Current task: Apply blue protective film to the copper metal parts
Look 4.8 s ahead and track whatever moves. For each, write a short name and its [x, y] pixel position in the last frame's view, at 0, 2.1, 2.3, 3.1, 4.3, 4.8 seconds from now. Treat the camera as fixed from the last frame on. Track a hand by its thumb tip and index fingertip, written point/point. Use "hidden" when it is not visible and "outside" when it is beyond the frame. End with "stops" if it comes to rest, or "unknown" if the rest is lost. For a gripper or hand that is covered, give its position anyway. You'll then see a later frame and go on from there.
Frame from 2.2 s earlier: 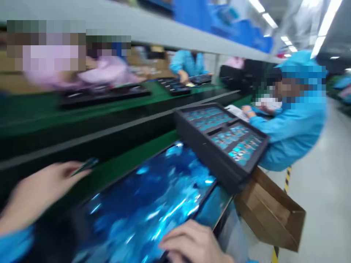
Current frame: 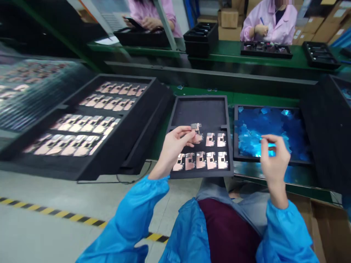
copper metal part: [196, 131] hidden [201, 140] stops
copper metal part: hidden hidden [244, 142] [241, 140] [188, 139] [190, 141]
right hand: [263, 140]/[259, 138] [256, 124]/[268, 112] [257, 127]/[259, 121] [246, 141]/[241, 140] [257, 130]/[255, 129] [257, 133]/[257, 126]

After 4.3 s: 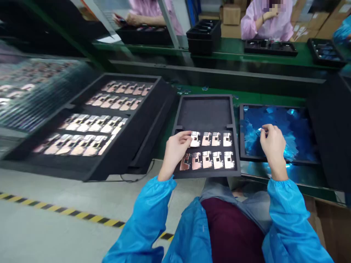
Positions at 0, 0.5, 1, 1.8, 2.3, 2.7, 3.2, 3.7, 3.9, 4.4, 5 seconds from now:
copper metal part: hidden hidden [242, 92] [253, 146] [246, 144] [205, 132] [185, 141] [186, 141] stops
copper metal part: hidden hidden hidden hidden hidden hidden hidden hidden [229, 83] [244, 122] [251, 140]
left hand: [192, 139]/[193, 134] [209, 116]/[207, 113] [238, 97]/[240, 94] [250, 146]/[250, 149] [244, 146]/[243, 142] [204, 132]/[201, 128] [180, 137]/[184, 135] unknown
right hand: [263, 130]/[261, 129] [264, 133]/[263, 125] [264, 134]/[259, 130] [258, 145]/[249, 144] [252, 155]/[243, 154] [259, 145]/[255, 143] [262, 128]/[263, 119] [254, 130]/[255, 119] [263, 125]/[262, 117] [259, 116]/[256, 114] [255, 139]/[250, 140]

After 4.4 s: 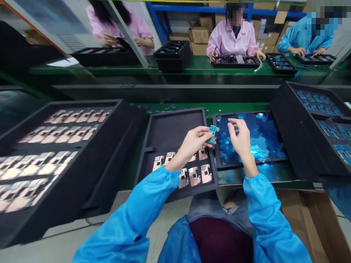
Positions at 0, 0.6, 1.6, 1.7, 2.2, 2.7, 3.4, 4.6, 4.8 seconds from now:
copper metal part: [213, 134] [220, 150] [205, 145] [191, 144] [188, 134] [201, 130] stops
copper metal part: hidden hidden hidden hidden hidden hidden [219, 101] [218, 155] [220, 159]
left hand: [216, 133]/[213, 131] [219, 152]/[217, 153] [203, 146]/[201, 144] [189, 145]/[186, 144] [189, 136]/[185, 131] [200, 123]/[199, 121] [219, 104]/[216, 103] [218, 159]/[220, 156] [221, 164]/[222, 157]
right hand: [228, 125]/[226, 123] [224, 148]/[220, 151] [224, 163]/[216, 163] [229, 156]/[224, 155] [239, 131]/[236, 126] [226, 159]/[220, 150] [235, 155]/[227, 148] [225, 156]/[221, 151] [228, 157]/[223, 153]

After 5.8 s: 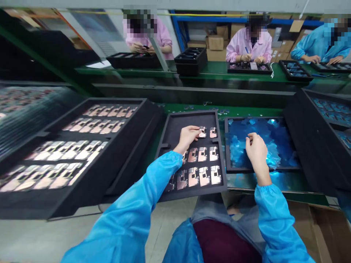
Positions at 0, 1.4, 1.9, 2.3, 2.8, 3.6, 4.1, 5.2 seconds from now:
copper metal part: hidden [232, 137] [235, 148] [230, 149] [194, 131] stops
copper metal part: hidden hidden hidden hidden hidden [232, 107] [238, 133] [227, 143]
left hand: [203, 132]/[199, 130] [235, 141]/[231, 139] [236, 151]/[235, 147] [229, 150]/[229, 145] [195, 132]/[192, 129] [232, 111]/[232, 109] [239, 136]/[236, 133] [226, 147]/[225, 143]
right hand: [249, 139]/[247, 137] [234, 138]/[234, 137] [240, 148]/[236, 145] [237, 158]/[229, 155] [247, 139]/[245, 139] [243, 142]/[242, 134] [240, 134]/[242, 130] [235, 156]/[228, 155]

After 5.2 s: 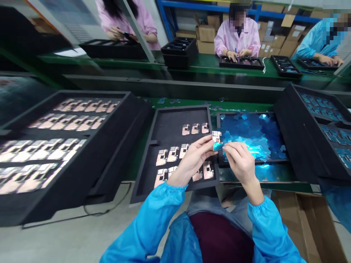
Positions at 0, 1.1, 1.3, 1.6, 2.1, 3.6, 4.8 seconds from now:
copper metal part: [217, 140] [202, 141] [202, 141] [203, 142] [204, 142] [215, 145] [215, 145]
left hand: [217, 144]/[216, 140] [204, 143]/[203, 137] [204, 142]/[202, 138] [205, 144]/[202, 139] [206, 142]/[201, 141] [220, 146]/[212, 146] [220, 147]/[211, 147]
right hand: [226, 153]/[218, 152] [209, 145]/[205, 146] [209, 151]/[203, 150] [211, 151]/[203, 152] [213, 160]/[203, 159] [221, 149]/[223, 147] [221, 146]/[223, 151]

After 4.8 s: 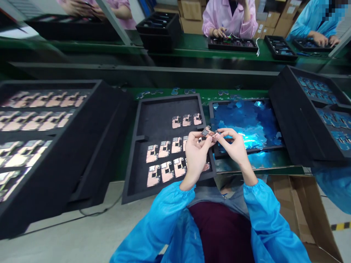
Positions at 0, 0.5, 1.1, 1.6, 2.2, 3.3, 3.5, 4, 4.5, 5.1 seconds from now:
copper metal part: [210, 134] [210, 134] [211, 134] [209, 134] [210, 137] [211, 138] [210, 138] [209, 140] [214, 140] [219, 144]
left hand: [214, 136]/[205, 136] [215, 135]/[205, 136] [216, 136]/[206, 137] [216, 135]/[206, 137] [215, 138]/[205, 140] [220, 140]/[205, 138] [219, 140]/[205, 138] [218, 140]/[209, 139] [218, 141]/[211, 137] [219, 144]/[214, 145]
right hand: [216, 135]/[218, 140] [216, 135]/[218, 141] [217, 135]/[219, 141] [217, 137]/[218, 140] [215, 138]/[217, 143] [220, 136]/[222, 139] [222, 136]/[222, 140] [218, 141]/[220, 139] [223, 145]/[218, 140] [223, 146]/[224, 148]

